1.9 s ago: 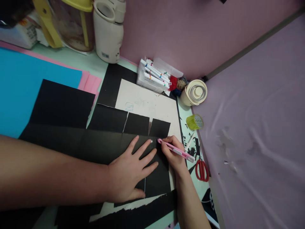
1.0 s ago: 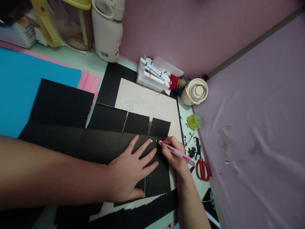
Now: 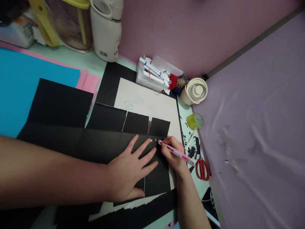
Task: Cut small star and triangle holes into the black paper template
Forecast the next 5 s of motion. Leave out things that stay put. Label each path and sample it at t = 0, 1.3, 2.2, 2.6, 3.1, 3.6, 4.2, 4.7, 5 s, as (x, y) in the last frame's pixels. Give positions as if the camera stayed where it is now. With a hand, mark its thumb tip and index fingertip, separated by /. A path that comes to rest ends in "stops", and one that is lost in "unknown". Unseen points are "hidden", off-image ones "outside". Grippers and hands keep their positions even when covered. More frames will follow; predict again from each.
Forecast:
pink pen-style craft knife: (176, 152) (175, 152) (179, 151) (177, 150) (177, 151) (181, 146) (178, 144) stops
right hand: (162, 144)/(165, 148) (162, 143)/(163, 147) (165, 143)/(166, 147) (162, 144)/(163, 146) (162, 144)/(163, 146) (167, 140)/(167, 138) (166, 143)/(164, 143) stops

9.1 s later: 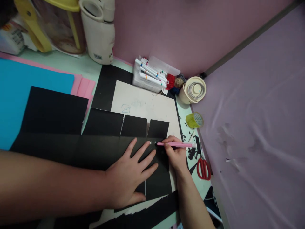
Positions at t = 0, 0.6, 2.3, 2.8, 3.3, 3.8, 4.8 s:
pink pen-style craft knife: (175, 144) (176, 146) hidden (186, 154) (174, 158) stops

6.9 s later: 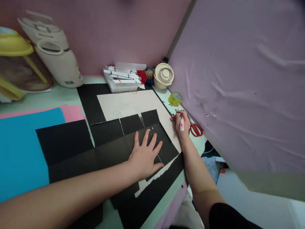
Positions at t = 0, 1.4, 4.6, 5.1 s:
pink pen-style craft knife: (182, 123) (175, 133) (203, 137) (187, 125)
black paper box template: (114, 159) (120, 170) (120, 177) (120, 177)
left hand: (165, 164)/(162, 143) (186, 161)/(178, 145) unknown
right hand: (177, 114)/(176, 113) (171, 129)/(174, 127) (192, 135)/(188, 133) (178, 121)/(176, 121)

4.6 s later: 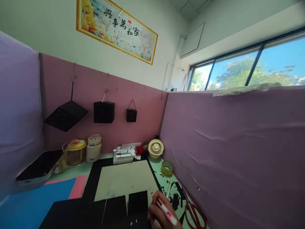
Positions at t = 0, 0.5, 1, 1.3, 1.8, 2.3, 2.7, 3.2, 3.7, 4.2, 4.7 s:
pink pen-style craft knife: (166, 212) (161, 197) (164, 197) (162, 200) (163, 202) (156, 203) (148, 206) stops
black paper box template: (93, 224) (93, 224) (93, 224) outside outside outside stops
right hand: (149, 205)/(154, 205) (149, 191)/(152, 193) (154, 193)/(157, 193) (153, 191)/(156, 193) (152, 194)/(151, 191) (144, 203)/(143, 199) (140, 206)/(141, 207) (141, 208)/(141, 211) stops

